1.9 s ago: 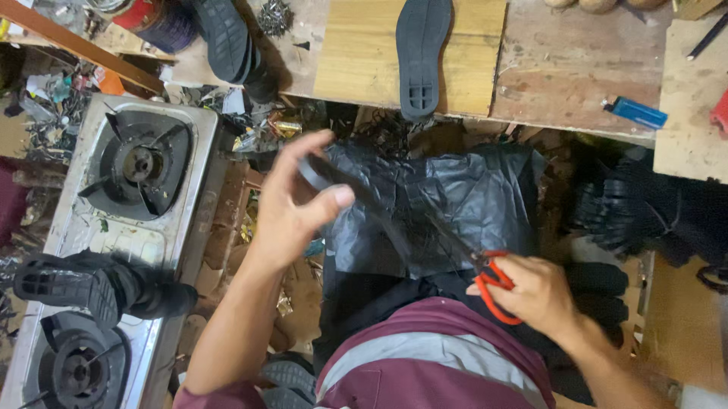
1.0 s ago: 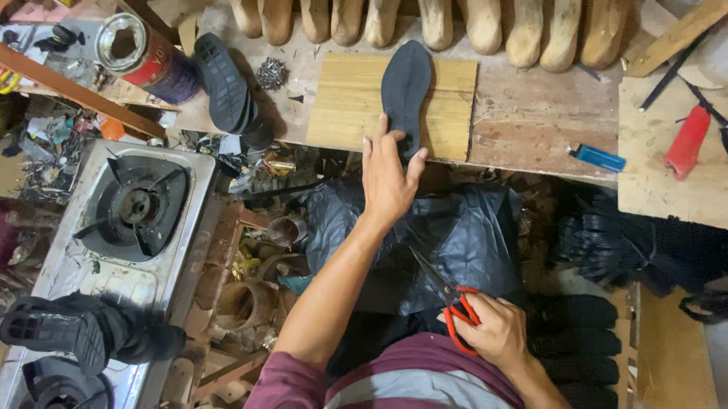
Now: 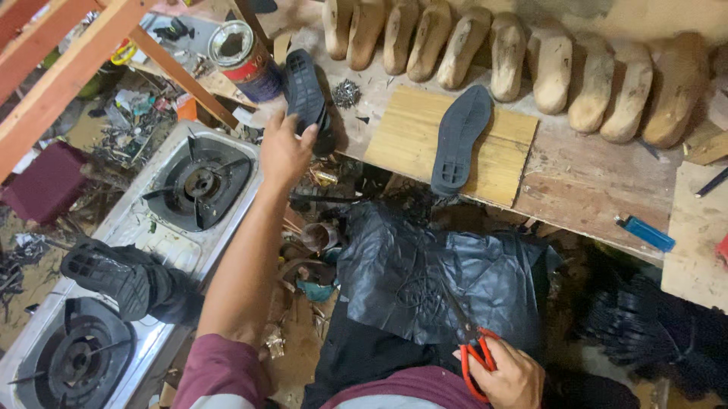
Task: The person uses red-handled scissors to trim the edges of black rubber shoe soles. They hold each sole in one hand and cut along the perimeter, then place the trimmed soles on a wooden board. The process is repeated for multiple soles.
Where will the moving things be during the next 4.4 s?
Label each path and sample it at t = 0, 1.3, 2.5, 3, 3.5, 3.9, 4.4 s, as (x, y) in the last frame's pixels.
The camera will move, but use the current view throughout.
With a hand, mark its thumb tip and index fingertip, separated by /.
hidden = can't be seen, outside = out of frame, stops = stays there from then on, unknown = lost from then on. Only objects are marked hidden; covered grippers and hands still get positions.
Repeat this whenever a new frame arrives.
red-handled scissors: (470, 334) (477, 301) (446, 369) (445, 371) (445, 375) (451, 382) (443, 375)
black rubber shoe sole: (304, 91) (405, 315) (349, 267) (353, 267) (349, 268) (351, 264) (378, 288)
left hand: (320, 118)/(300, 103) (408, 330)/(418, 317) (361, 290)/(360, 270) (367, 293)/(363, 264) (365, 294)/(358, 266) (364, 289)/(359, 262) (387, 317)/(389, 287)
right hand: (461, 352)/(477, 336) (446, 340)/(453, 315) outside/(454, 383) outside/(455, 381) outside/(452, 394) outside/(459, 399) (433, 406)/(452, 392)

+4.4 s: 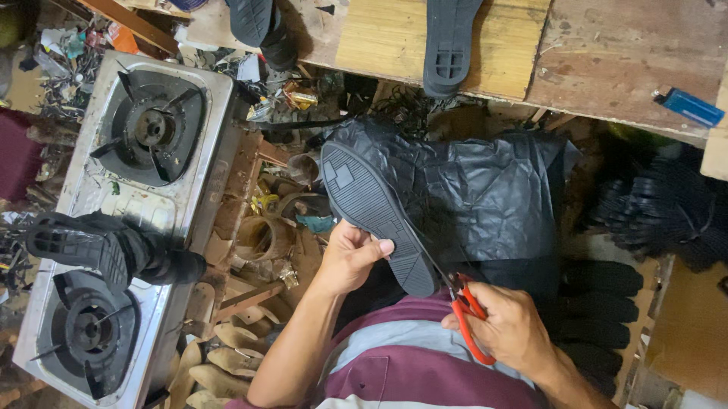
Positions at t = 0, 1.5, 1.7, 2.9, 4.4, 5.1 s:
red-handled scissors: (453, 291) (450, 279) (448, 271) (451, 266) (465, 274) (487, 302)
black rubber shoe sole: (377, 218) (397, 235) (404, 244) (408, 243) (400, 257) (400, 268)
left hand: (390, 245)/(388, 214) (392, 239)/(391, 214) (399, 249)/(401, 224) (396, 247)/(404, 219) (384, 253)/(399, 237) (386, 266)/(399, 250)
right hand: (446, 320)/(463, 306) (441, 312)/(457, 291) (436, 301)/(456, 281) (433, 301)/(459, 275) (450, 327)/(470, 271) (484, 354)/(501, 307)

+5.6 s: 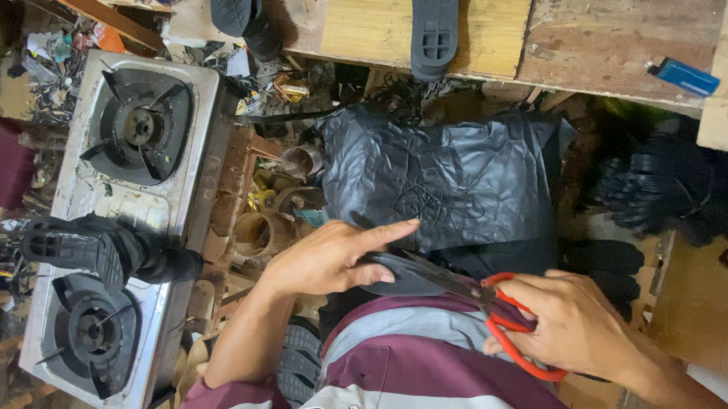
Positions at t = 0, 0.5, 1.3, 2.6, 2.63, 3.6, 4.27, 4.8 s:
red-handled scissors: (482, 297) (489, 303) (500, 228) (459, 279) (459, 280) (460, 284) (455, 285) (464, 272)
black rubber shoe sole: (400, 276) (405, 284) (444, 247) (365, 208) (366, 209) (378, 227) (403, 251) (428, 267)
left hand: (388, 281)/(412, 220) (396, 290)/(422, 226) (398, 274)/(443, 276) (372, 231)/(358, 189) (371, 233)/(359, 191) (374, 233)/(371, 206) (398, 237)/(399, 205) (421, 256)/(426, 228)
right hand: (488, 353)/(501, 306) (495, 344)/(513, 318) (465, 272)/(471, 248) (449, 318)/(470, 289) (451, 320)/(471, 289) (451, 324)/(466, 286) (451, 315)/(446, 299) (459, 295)/(455, 280)

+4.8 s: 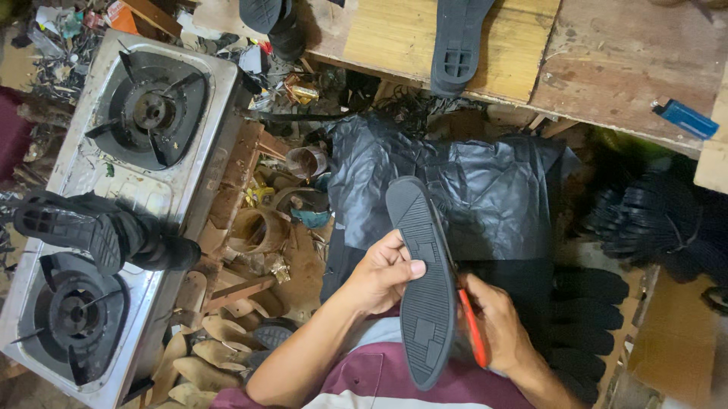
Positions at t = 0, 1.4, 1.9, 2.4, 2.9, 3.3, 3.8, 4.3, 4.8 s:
red-handled scissors: (460, 286) (446, 259) (479, 294) (487, 272) (448, 265) (472, 288) (474, 294) (490, 286) (452, 274)
black rubber shoe sole: (425, 278) (400, 246) (395, 262) (398, 241) (409, 256) (396, 259) (409, 260) (402, 250) outside
left hand: (420, 266)/(426, 240) (383, 241)/(398, 235) (386, 265)/(396, 246) (382, 239)/(392, 219) (391, 251)/(400, 235) (380, 258)/(395, 238) (393, 262)/(407, 242) (386, 259)/(400, 236) (429, 72)/(443, 44)
right hand: (453, 309)/(450, 294) (427, 301)/(455, 258) (473, 341)/(491, 295) (472, 320)/(487, 277) (423, 322)/(458, 266) (464, 341)/(493, 305) (466, 350)/(483, 290) (479, 326)/(502, 298) (446, 294)/(462, 280)

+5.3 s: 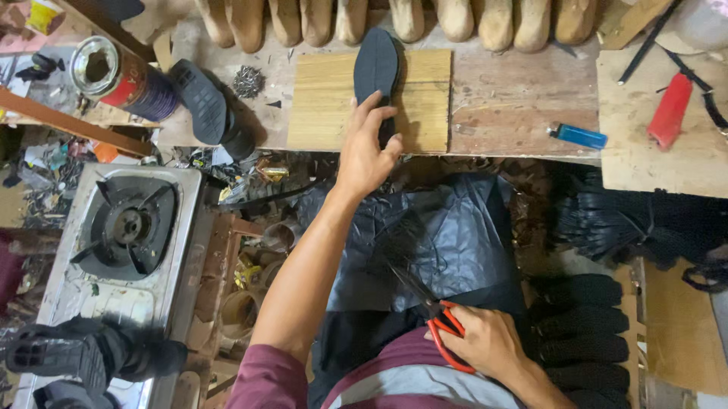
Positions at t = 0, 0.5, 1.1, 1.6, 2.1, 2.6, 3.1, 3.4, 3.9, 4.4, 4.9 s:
red-handled scissors: (435, 310) (434, 303) (456, 310) (467, 295) (469, 294) (480, 302) (518, 281) (515, 274) (513, 248) (551, 277) (558, 305)
left hand: (402, 134)/(395, 102) (397, 139)/(387, 110) (393, 171)/(385, 150) (399, 192)/(394, 179) (432, 277)/(439, 232) (442, 299)/(453, 240) (450, 294)/(457, 268) (436, 291)/(446, 266) (432, 292)/(446, 261) (442, 304)/(461, 281) (429, 336)/(428, 299)
right hand: (434, 331)/(446, 312) (429, 323)/(442, 298) (442, 322)/(455, 310) (452, 315)/(462, 301) (455, 316)/(464, 304) (461, 316)/(471, 301) (485, 293)/(501, 281) (498, 285)/(517, 265) (512, 260)/(519, 232) (543, 278)/(552, 275) (538, 308)/(541, 295)

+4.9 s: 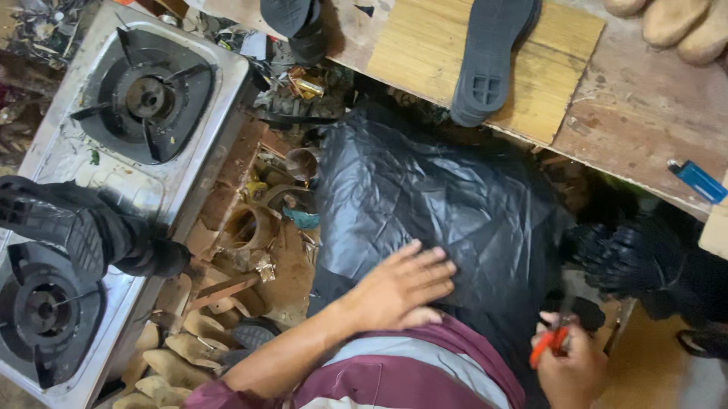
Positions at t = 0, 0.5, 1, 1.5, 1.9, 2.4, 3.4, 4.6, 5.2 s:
red-handled scissors: (559, 326) (548, 275) (588, 250) (577, 264) (539, 276) (495, 267) (462, 284) (437, 311) (439, 308)
black rubber shoe sole: (286, 9) (286, 9) (286, 9) (286, 9) (286, 9) outside (348, 188) (360, 214) (374, 227)
left hand: (436, 320)/(447, 284) (308, 195)/(323, 200) (303, 188)/(314, 184) (313, 185)/(316, 186) (296, 94)/(270, 60) outside (357, 214)/(351, 178) (373, 247)/(368, 215) (381, 249)/(383, 228)
right hand: (538, 322)/(545, 311) (519, 274)/(540, 274) (546, 248)/(564, 246) (543, 260)/(561, 263) (504, 272)/(526, 268) (483, 273)/(503, 264) (444, 303)/(459, 288) (423, 345)/(446, 318) (425, 336)/(441, 325)

